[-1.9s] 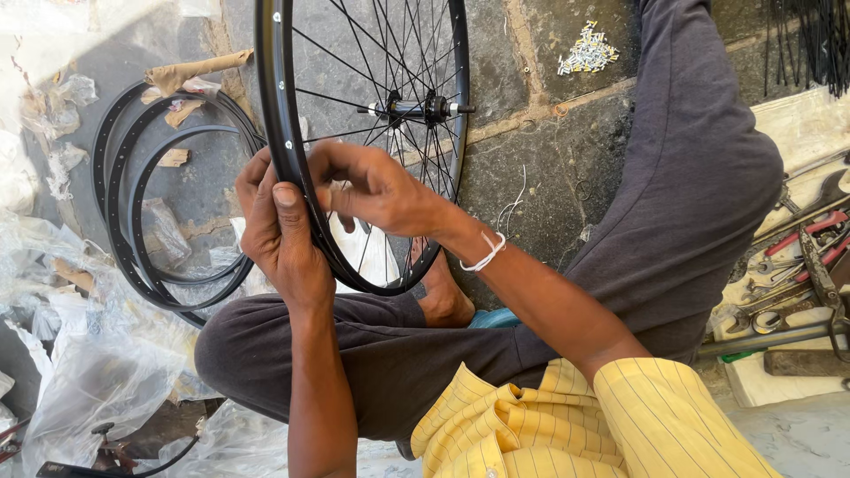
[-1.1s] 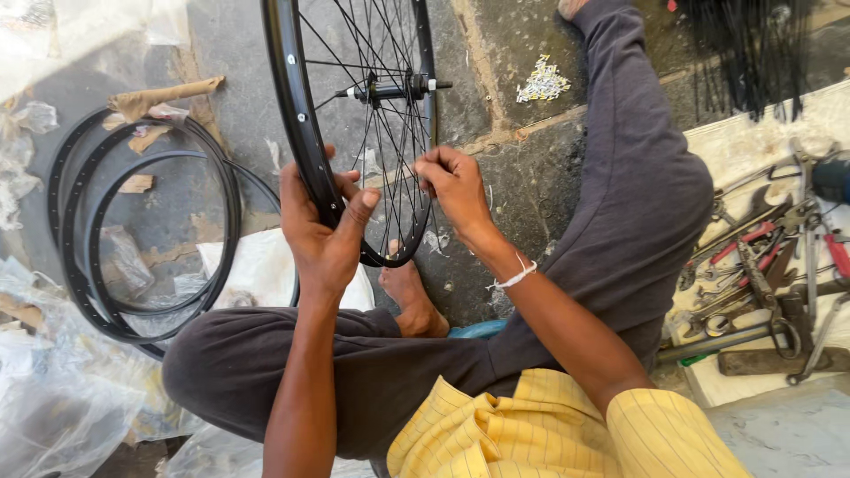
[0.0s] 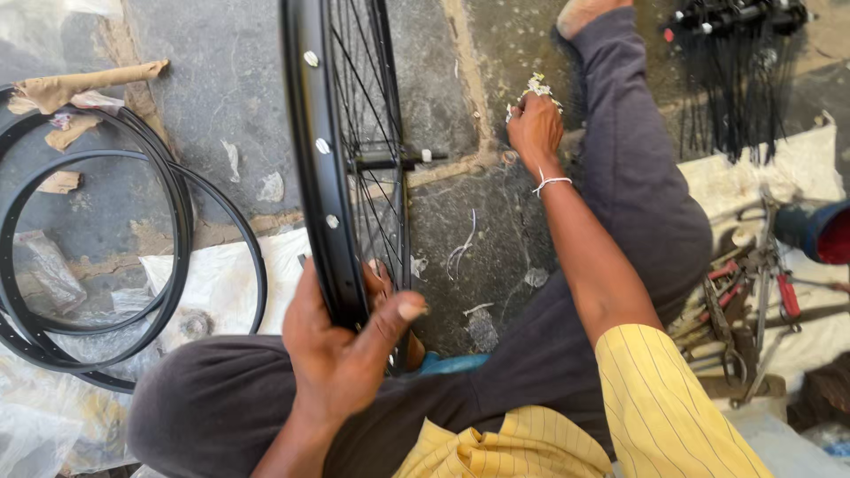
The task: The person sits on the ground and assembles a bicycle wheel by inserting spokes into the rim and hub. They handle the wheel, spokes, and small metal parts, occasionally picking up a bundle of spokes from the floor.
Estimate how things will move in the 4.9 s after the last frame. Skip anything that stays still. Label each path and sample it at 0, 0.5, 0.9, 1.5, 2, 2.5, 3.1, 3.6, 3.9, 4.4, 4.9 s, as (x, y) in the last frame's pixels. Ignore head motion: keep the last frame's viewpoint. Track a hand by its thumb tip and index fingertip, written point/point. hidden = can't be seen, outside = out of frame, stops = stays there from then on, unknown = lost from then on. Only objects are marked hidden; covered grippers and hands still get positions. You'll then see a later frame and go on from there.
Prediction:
black spoked bicycle wheel: (356, 162) (370, 153) (371, 207) (362, 212) (353, 214) (381, 191) (385, 181) (386, 181) (390, 175) (397, 170) (384, 166)
left hand: (415, 299)/(373, 282) (449, 277)/(397, 260) (456, 282)/(418, 252) (456, 273)/(417, 241) (343, 262)/(335, 204) (301, 264)/(299, 218) (283, 265)/(283, 217) (274, 268)/(269, 217) (285, 262)/(283, 217) (305, 226)/(284, 189) (414, 267)/(373, 207)
right hand: (515, 110)/(523, 112) (498, 53)/(497, 48) (418, 278)/(386, 250) (404, 283)/(375, 252) (381, 234)/(359, 245) (335, 253)/(306, 235) (307, 265)/(287, 254) (315, 258)/(290, 251) (306, 257)/(284, 249) (382, 191)/(369, 172) (456, 153)/(458, 141)

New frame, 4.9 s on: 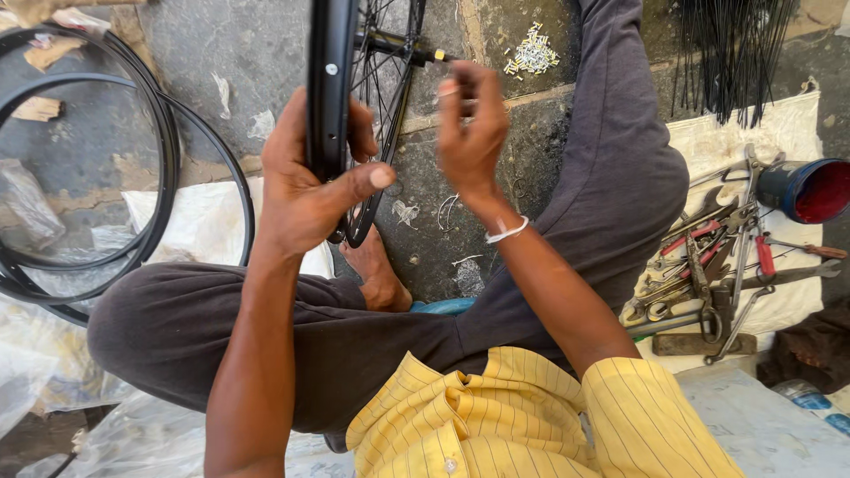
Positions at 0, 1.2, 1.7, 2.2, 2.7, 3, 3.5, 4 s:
black spoked bicycle wheel: (365, 60) (362, 88) (358, 94) (360, 92) (350, 81) (366, 71) (382, 60) (388, 57)
left hand: (394, 170)/(356, 110) (444, 150)/(403, 123) (450, 152)/(410, 111) (447, 153)/(420, 115) (313, 117)/(305, 72) (276, 125)/(281, 84) (279, 133)/(275, 90) (279, 131)/(271, 86)
right hand: (450, 87)/(452, 75) (387, 127)/(355, 99) (397, 133)/(369, 100) (406, 140)/(372, 80) (353, 122)/(319, 65) (321, 123)/(289, 103) (315, 140)/(295, 123) (310, 141)/(303, 121)

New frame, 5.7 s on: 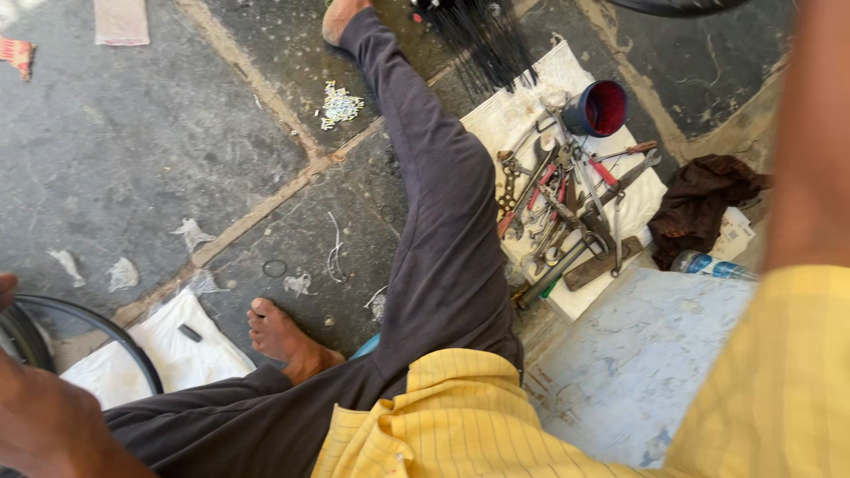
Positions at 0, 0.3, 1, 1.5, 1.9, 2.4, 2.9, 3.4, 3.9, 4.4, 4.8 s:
black spoked bicycle wheel: hidden (666, 52) hidden hidden hidden hidden (566, 415) stops
left hand: (39, 292)/(58, 258) (226, 218)/(218, 207) (163, 422)/(147, 421) outside outside/(43, 473) outside outside outside outside outside outside

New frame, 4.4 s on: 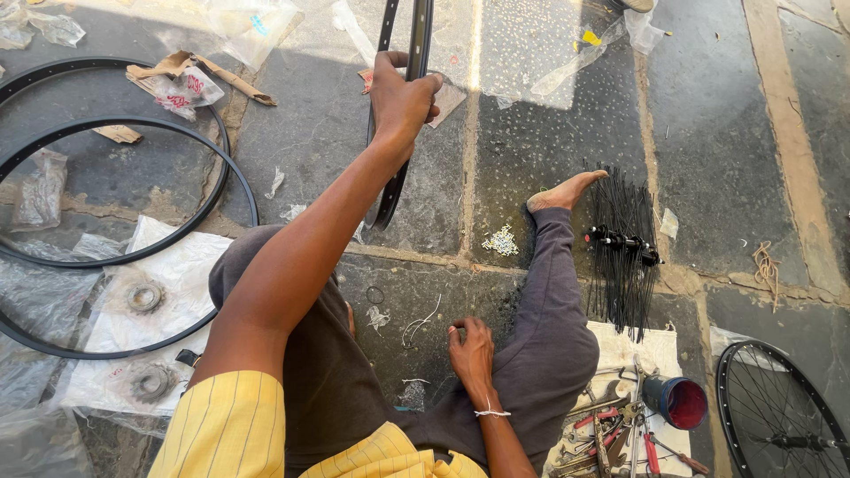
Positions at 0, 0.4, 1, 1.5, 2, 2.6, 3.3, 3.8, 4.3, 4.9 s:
bare black wheel rim: (398, 93) (399, 87) (397, 148) (380, 129) (378, 128) (384, 119) (393, 108) (395, 113) (398, 101) (368, 95)
left hand: (436, 81)/(408, 62) (434, 77)/(417, 72) (433, 101)/(417, 87) (420, 97)/(401, 86) (414, 97)/(397, 83) (424, 97)/(404, 84) (423, 100)/(406, 90) (422, 101)/(409, 92) (428, 106)/(410, 100) (325, 149)/(299, 130)
right hand: (453, 329)/(456, 326) (425, 289)/(431, 281) (386, 288)/(402, 280) (417, 290)/(427, 281) (406, 270)/(401, 246) (392, 251)/(390, 256) (386, 230)/(385, 230) (390, 232)/(389, 225) (400, 289)/(405, 277) (431, 294)/(431, 289)

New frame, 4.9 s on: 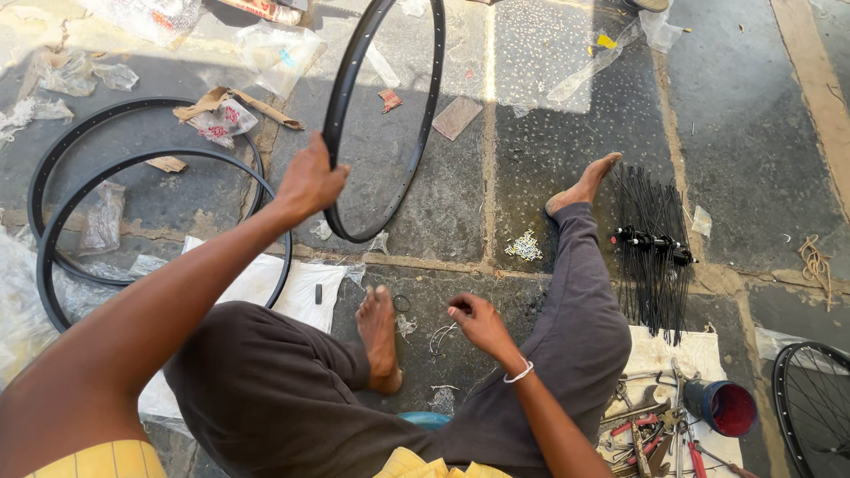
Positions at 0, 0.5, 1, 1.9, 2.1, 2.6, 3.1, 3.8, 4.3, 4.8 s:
bare black wheel rim: (385, 109) (406, 105) (412, 104) (405, 96) (411, 94) (431, 115) (421, 142) (441, 144) (433, 122) (394, 162)
left hand: (345, 166)/(319, 148) (297, 118)/(283, 95) (301, 98)/(285, 96) (296, 71)/(287, 74) (291, 71)/(280, 75) (403, 113)/(379, 100) (466, 104)/(444, 101) (477, 115)/(458, 96) (468, 95)/(450, 76) (432, 110)/(420, 109)
right hand: (451, 306)/(451, 301) (535, 85)/(548, 41) (525, 72)/(534, 74) (511, 74)/(527, 79) (513, 61)/(528, 58) (524, 173)/(537, 153) (437, 171)/(456, 164) (486, 272)/(502, 262) (617, 339)/(627, 327) (747, 385)/(761, 386)

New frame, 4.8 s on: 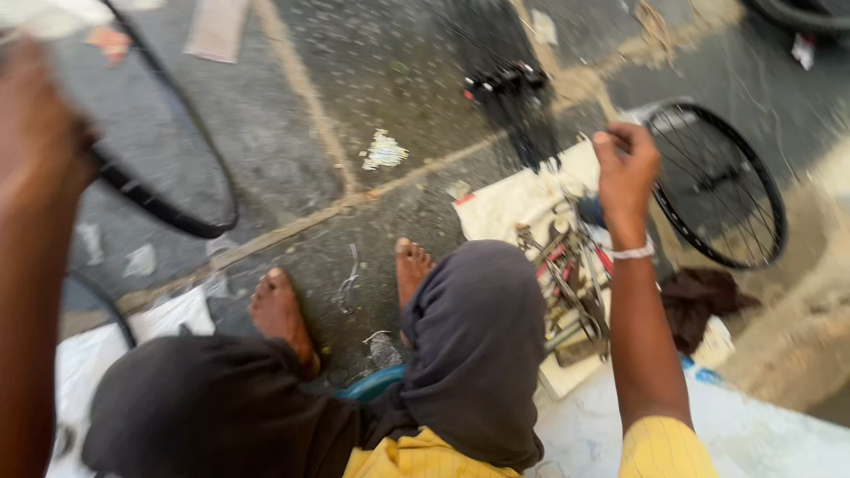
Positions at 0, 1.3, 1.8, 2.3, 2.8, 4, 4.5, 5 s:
bare black wheel rim: (120, 106) (175, 189) stops
black hub with loose spokes: (523, 82) (487, 92) outside (354, 101) (263, 174) (209, 188) (230, 188) (212, 184)
left hand: outside/(77, 2) (188, 333)/(192, 345) outside (269, 125)/(260, 112) (150, 43)/(201, 90) (13, 105)/(81, 152) (17, 132)/(100, 186) outside/(78, 189)
right hand: (601, 138)/(611, 131) (502, 92)/(512, 92) outside (401, 41)/(434, 37) unknown

